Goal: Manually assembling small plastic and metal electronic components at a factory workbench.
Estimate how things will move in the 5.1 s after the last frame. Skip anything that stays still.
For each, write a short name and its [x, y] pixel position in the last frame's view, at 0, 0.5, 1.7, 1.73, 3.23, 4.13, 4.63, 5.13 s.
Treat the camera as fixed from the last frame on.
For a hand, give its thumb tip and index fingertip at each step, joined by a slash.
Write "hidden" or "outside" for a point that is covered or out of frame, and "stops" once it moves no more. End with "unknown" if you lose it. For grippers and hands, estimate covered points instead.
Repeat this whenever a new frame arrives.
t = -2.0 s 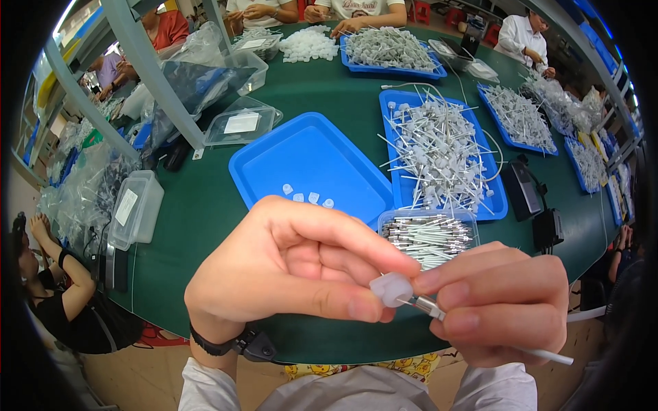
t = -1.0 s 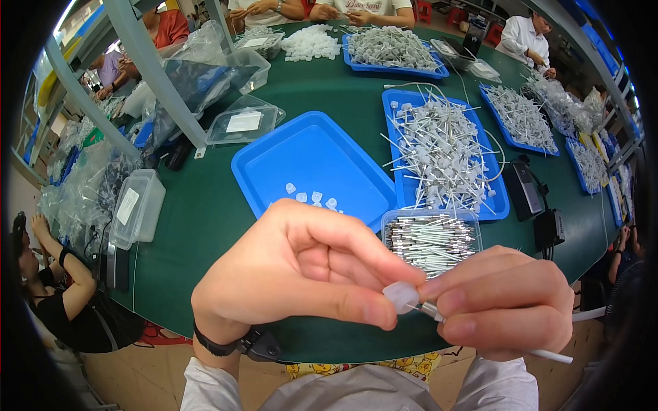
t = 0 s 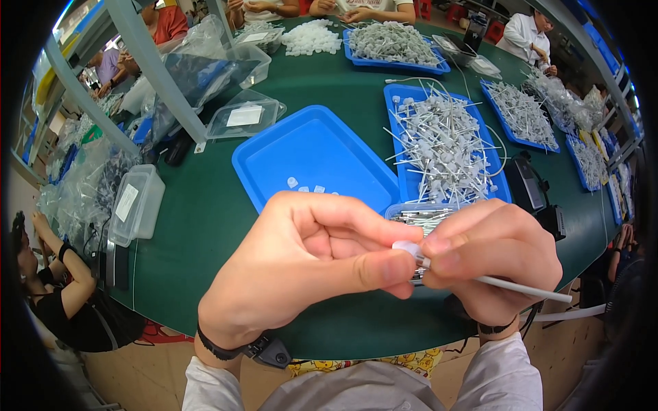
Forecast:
translucent white plastic cap: [406, 252] [436, 246] [431, 287] [431, 290] hidden hidden hidden hidden
white-sleeved lead with metal tip: [493, 282] [459, 196] [463, 222] [469, 222] hidden hidden hidden hidden
translucent white plastic cap: hidden hidden hidden hidden hidden hidden [378, 188] [396, 200]
white-sleeved lead with metal tip: hidden hidden hidden hidden hidden hidden [444, 203] [521, 144]
left hand: [401, 265]/[401, 238] [394, 216]/[417, 259] [407, 292]/[423, 285] [408, 291]/[421, 282] [326, 230]/[323, 220] [326, 204]/[326, 198] [372, 195]/[367, 189] [368, 206]/[363, 203]
right hand: [415, 271]/[441, 270] [461, 211]/[429, 208] [454, 247]/[435, 239] [454, 254]/[439, 241] [446, 237]/[439, 218] [438, 227]/[423, 214] [459, 200]/[452, 190] [501, 189]/[475, 176]

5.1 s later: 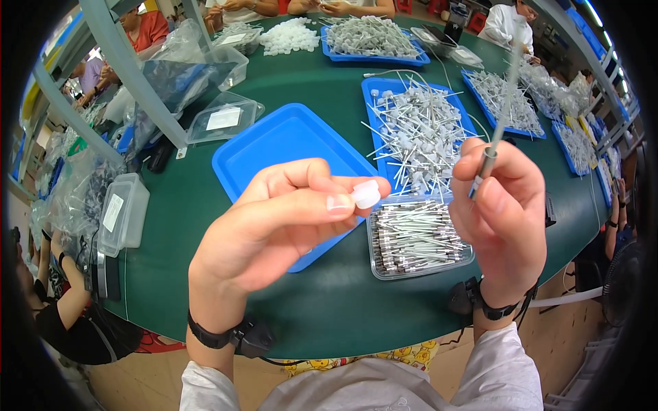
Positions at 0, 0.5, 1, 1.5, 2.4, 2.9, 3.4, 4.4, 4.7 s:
translucent white plastic cap: [366, 194] [377, 224] [386, 251] [387, 250] [386, 261] [382, 261] [385, 270] [406, 247] [412, 263]
white-sleeved lead with metal tip: [499, 128] [492, 258] [488, 296] [475, 318] [474, 320] [481, 311] [481, 314] [439, 189] [426, 198]
left hand: [336, 202]/[333, 199] [349, 225]/[379, 206] [351, 256]/[394, 223] [356, 252]/[395, 229] [368, 256]/[399, 240] [373, 256]/[398, 242] [377, 257]/[392, 256] [363, 211]/[399, 266] [380, 269]/[401, 276]
right hand: [479, 178]/[451, 165] [420, 257]/[434, 238] [425, 281]/[442, 259] [418, 269]/[429, 265] [405, 289]/[426, 272] [414, 278]/[431, 266] [415, 283]/[421, 270] [431, 211]/[411, 230] [431, 222]/[407, 253]

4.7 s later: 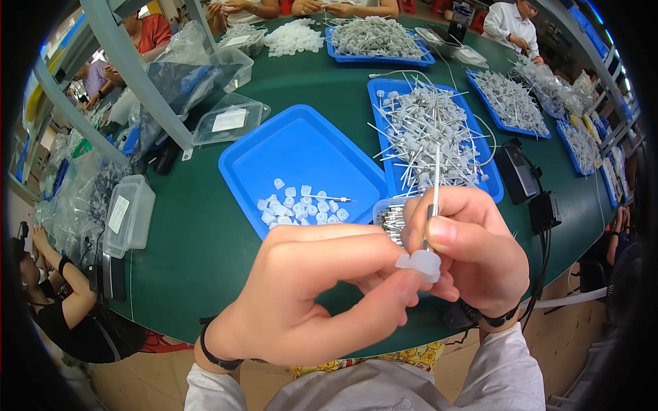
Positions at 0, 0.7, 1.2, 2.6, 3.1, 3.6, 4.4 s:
translucent white plastic cap: [421, 265] [419, 273] [398, 245] hidden hidden hidden hidden
white-sleeved lead with metal tip: [435, 200] [428, 206] [428, 183] hidden hidden hidden hidden
white-sleeved lead with metal tip: [327, 197] [327, 197] [327, 197] [351, 173] [384, 212] [414, 157] [450, 192]
translucent white plastic cap: hidden hidden hidden hidden hidden [339, 198] [365, 200]
left hand: [389, 271]/[410, 278] [399, 292]/[407, 284] [387, 244]/[392, 253] [343, 194]/[349, 182] [370, 196]/[368, 188] [340, 200]/[338, 189] [368, 200]/[356, 187]
right hand: [440, 224]/[416, 255] [433, 229]/[405, 266] [421, 206]/[409, 249] [423, 228]/[421, 209] [403, 205]/[402, 184] [405, 190]/[412, 193] [415, 210]/[406, 199]

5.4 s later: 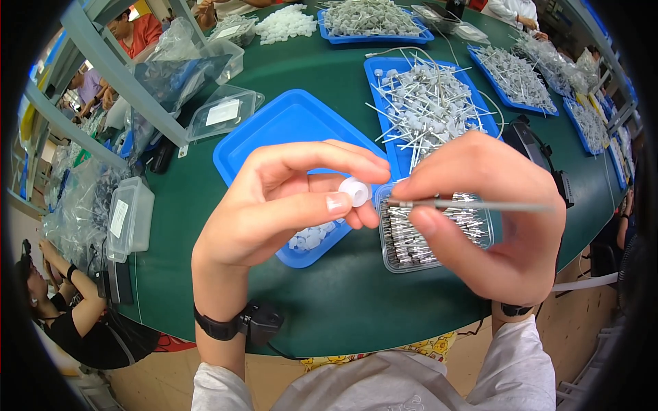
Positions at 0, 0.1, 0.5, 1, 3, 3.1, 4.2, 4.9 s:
white-sleeved lead with metal tip: [468, 204] [467, 217] [483, 244] [483, 256] [466, 258] [466, 258] [478, 236] [467, 178]
translucent white plastic cap: [354, 192] [350, 194] [355, 206] [352, 221] [335, 211] [334, 211] [338, 220] [333, 199]
left hand: [345, 197]/[379, 173] [339, 204]/[373, 173] [340, 226]/[371, 176] [352, 249]/[347, 172] [351, 249]/[320, 170] [350, 248]/[320, 170] [368, 270]/[338, 194] [372, 211]/[361, 156]
right hand: [430, 212]/[416, 187] [422, 223]/[408, 199] [426, 228]/[416, 211] [428, 239]/[417, 215] [410, 227]/[422, 199] [410, 225]/[422, 197] [406, 228]/[413, 211] [407, 201]/[407, 179]

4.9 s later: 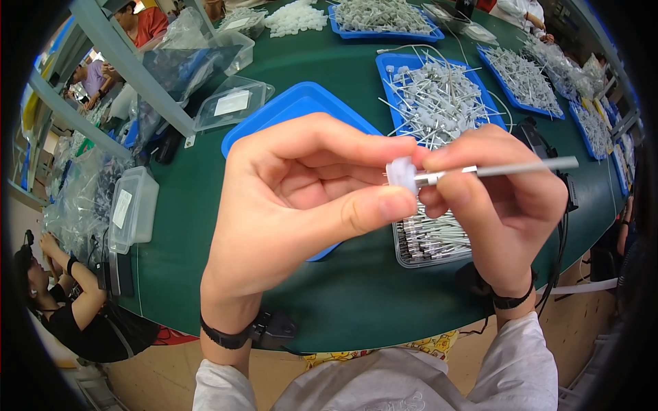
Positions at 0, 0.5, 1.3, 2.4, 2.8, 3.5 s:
white-sleeved lead with metal tip: [493, 171] [449, 147] [452, 154] [518, 165] [571, 177] hidden
translucent white plastic cap: [402, 177] [416, 188] [426, 209] [531, 191] [567, 184] hidden
left hand: [407, 200]/[391, 145] [381, 183]/[385, 152] [397, 194]/[388, 171] [331, 212]/[326, 190] [337, 210]/[331, 189] [338, 198]/[332, 181]
right hand: [437, 192]/[437, 169] [451, 132]/[420, 170] [453, 135]/[424, 185] [520, 146]/[520, 115] outside/[512, 107] outside/[522, 367]

